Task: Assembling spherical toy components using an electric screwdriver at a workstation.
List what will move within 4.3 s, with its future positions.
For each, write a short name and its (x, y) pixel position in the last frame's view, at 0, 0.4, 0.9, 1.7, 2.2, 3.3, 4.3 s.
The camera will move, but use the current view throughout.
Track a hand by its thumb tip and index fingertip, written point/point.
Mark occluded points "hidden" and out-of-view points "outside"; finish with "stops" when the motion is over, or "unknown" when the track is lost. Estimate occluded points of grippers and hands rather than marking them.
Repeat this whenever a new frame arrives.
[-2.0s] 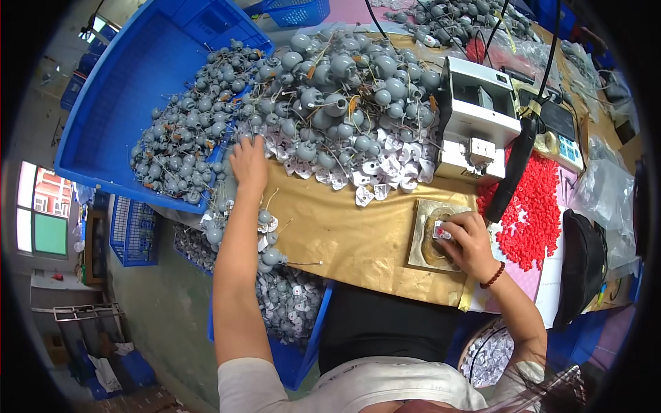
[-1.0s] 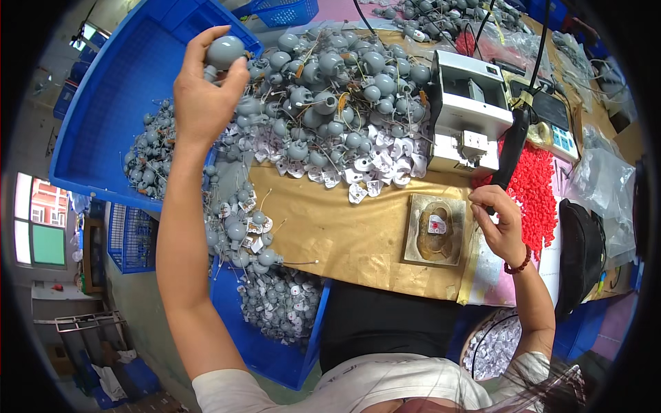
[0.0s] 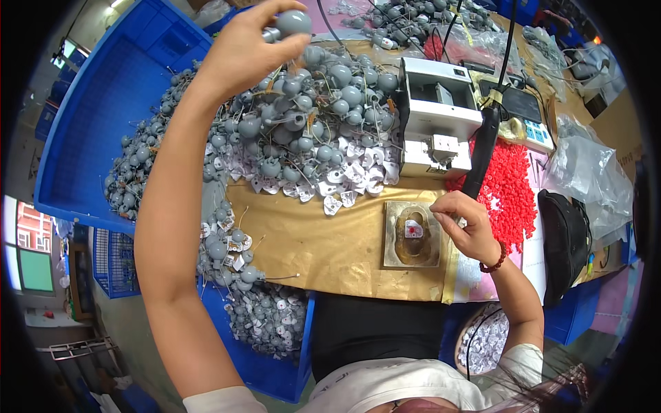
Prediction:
wired pair of grey toy balls: (291, 25) (297, 88) (324, 173) (389, 280) (395, 270) (426, 219) (423, 213)
wired pair of grey toy balls: hidden hidden (331, 204) (311, 222) stops
left hand: (294, 34)/(294, 12) (306, 113)/(308, 80) (323, 196)/(337, 149) (395, 287)/(393, 269) (401, 277)/(400, 258) (401, 252)/(411, 234) (400, 249)/(410, 236)
right hand: (439, 216)/(436, 210) (433, 218)/(430, 212) (426, 218)/(422, 207) (428, 248)/(418, 238) (424, 249)/(414, 233) (427, 231)/(421, 207) (427, 221)/(420, 206)

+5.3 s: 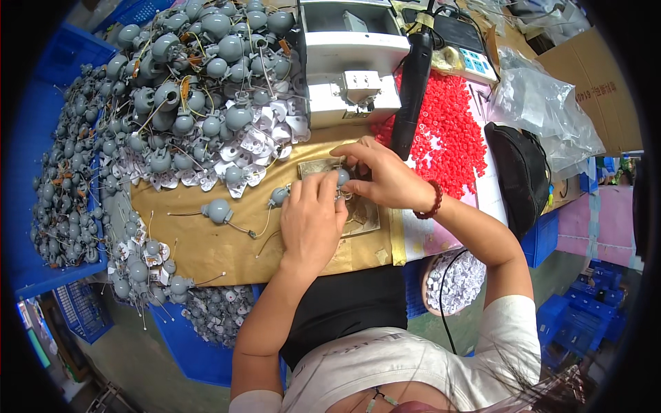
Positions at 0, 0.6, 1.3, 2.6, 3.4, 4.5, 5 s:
black electric screwdriver: (412, 95) (488, 67) (402, 48) (388, 157) (411, 88) stops
wired pair of grey toy balls: (342, 179) (340, 178) (341, 181) hidden (346, 187) (123, 241) hidden
small white plastic shell: (342, 194) (342, 194) (342, 194) hidden hidden (120, 259) hidden
left hand: (336, 202)/(335, 180) (338, 199)/(335, 180) (337, 199)/(333, 180) (341, 198)/(331, 183) (339, 203)/(338, 182) (130, 257)/(113, 243) (237, 201)/(232, 190)
right hand: (348, 184)/(336, 150) (414, 80)/(441, 55) (343, 94)/(364, 46) (331, 193)/(339, 139) (351, 170)/(348, 152) (439, 144)/(435, 134) (438, 139)/(439, 137)

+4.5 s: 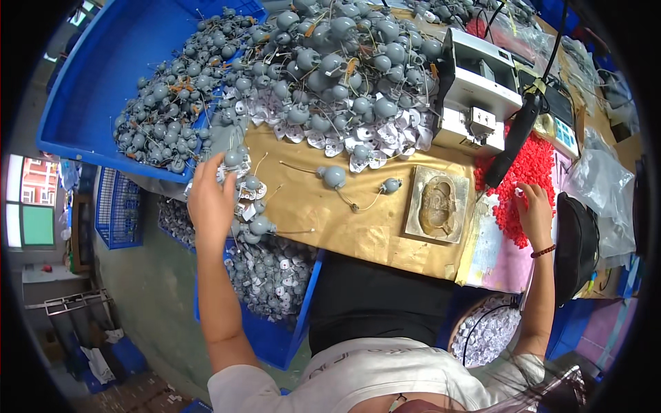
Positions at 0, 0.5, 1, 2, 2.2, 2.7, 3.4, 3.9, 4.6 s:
wired pair of grey toy balls: hidden hidden hidden (389, 115) (421, 150) (406, 231) (425, 209) (472, 213) (479, 186)
small white plastic shell: hidden hidden (350, 231) (439, 200) (447, 197) stops
small red plastic insert: hidden hidden (527, 194) (437, 200) (438, 200) (440, 200) hidden hidden hidden
left hand: (232, 177)/(222, 157) (356, 174)/(355, 163) (342, 234)/(345, 229) (392, 132)/(399, 127) (415, 146)/(417, 142) (420, 236)/(421, 224) (427, 220)/(432, 202) (429, 213)/(439, 202) (426, 217)/(439, 205)
right hand: (522, 197)/(521, 187) (522, 193)/(523, 191) (526, 199)/(526, 191) (442, 214)/(443, 194) (442, 192)/(457, 151) (457, 217)/(450, 207) (450, 225)/(441, 206) (478, 226)/(476, 204) (478, 193)/(476, 174)

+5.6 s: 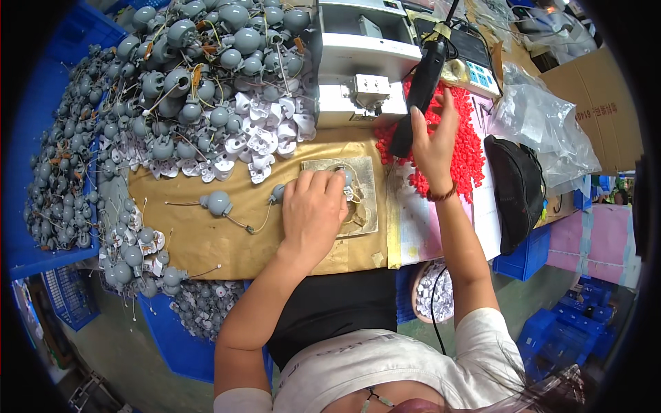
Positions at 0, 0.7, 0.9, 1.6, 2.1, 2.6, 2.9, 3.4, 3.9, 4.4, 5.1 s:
black electric screwdriver: (418, 98) (424, 29) (398, 42) (448, 134) (437, 164) (426, 95) (415, 96) stops
wired pair of grey toy balls: (344, 180) (345, 180) (344, 180) (342, 190) (341, 189) (347, 185) (349, 187) (337, 192) (141, 246) (140, 227) (140, 227)
small white plastic shell: (347, 193) (347, 193) (347, 193) hidden hidden hidden hidden (330, 204) (234, 210) (158, 215) (158, 215)
small white plastic shell: hidden hidden hidden hidden hidden hidden hidden hidden hidden (288, 195) (346, 193)
small red plastic insert: hidden hidden hidden hidden hidden hidden hidden hidden hidden (442, 140) (361, 189)
left hand: (339, 199)/(342, 176) (340, 200)/(341, 178) (340, 199)/(340, 178) (339, 201)/(340, 181) (338, 199)/(339, 182) (341, 203)/(338, 181) (341, 204)/(341, 182) (326, 213)/(321, 190) (172, 232)/(165, 212) (277, 218)/(277, 205) (345, 205)/(344, 183)
right hand: (408, 113)/(431, 94) (380, 30)/(386, 29) (358, 52)/(377, 33) (341, 176)/(380, 101) (340, 190)/(351, 142) (418, 123)/(428, 101) (352, 169)/(352, 165) (375, 133)/(360, 133) (440, 147)/(437, 138) (443, 144)/(443, 140) (369, 194)/(370, 189)

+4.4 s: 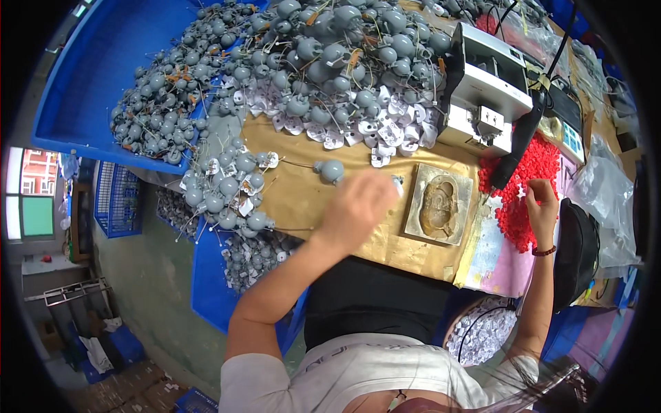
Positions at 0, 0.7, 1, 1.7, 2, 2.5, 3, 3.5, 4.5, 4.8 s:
wired pair of grey toy balls: (245, 165) (245, 165) (245, 165) (235, 160) (259, 154) (342, 189) (419, 223) (424, 236) (379, 219) (205, 169)
small white plastic shell: (268, 160) (268, 160) (268, 160) (269, 167) (268, 160) (349, 236) (412, 240) (414, 252) (374, 237) (200, 173)
small white plastic shell: (398, 186) (443, 202) stops
small red plastic insert: (528, 187) (457, 203) (451, 202) (439, 200) stops
left hand: (379, 202)/(386, 190) (437, 213)/(444, 193) (370, 179)/(369, 154) (269, 172)/(268, 151) (270, 173)/(269, 123) (346, 241)/(379, 200) (413, 252)/(411, 205) (419, 265)/(425, 230) (372, 244)/(368, 207) (210, 176)/(200, 151)
right hand: (527, 191)/(528, 187) (460, 210)/(464, 204) (445, 215)/(443, 203) (460, 205)/(461, 188) (393, 197)/(387, 179) (372, 169)/(354, 168) (444, 191)/(435, 182) (437, 192)/(428, 183) (437, 197)/(420, 183) (511, 192)/(506, 180)

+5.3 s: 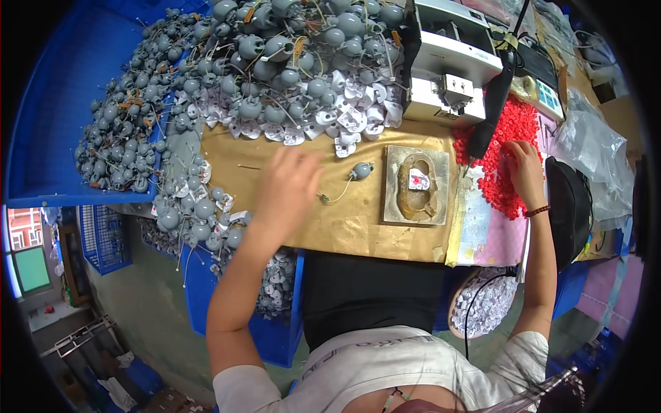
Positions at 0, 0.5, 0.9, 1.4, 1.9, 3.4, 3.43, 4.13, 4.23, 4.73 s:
wired pair of grey toy balls: (300, 175) (305, 180) (369, 243) (396, 223) (395, 214) (380, 185) (379, 184) (420, 174) stops
left hand: (311, 171)/(312, 158) (303, 195)/(313, 171) (387, 245)/(382, 225) (400, 228)/(402, 207) (398, 220)/(400, 199) (401, 204)/(417, 181) (401, 204)/(417, 181) (399, 202)/(411, 186) (401, 202)/(411, 187) (413, 187)/(417, 166)
right hand: (513, 157)/(509, 144) (424, 192)/(417, 160) (428, 235)/(413, 220) (436, 202)/(427, 185) (430, 205)/(425, 192) (463, 196)/(460, 175) (461, 194)/(458, 175) (422, 187)/(424, 158) (423, 184)/(423, 154) (493, 113)/(520, 98)

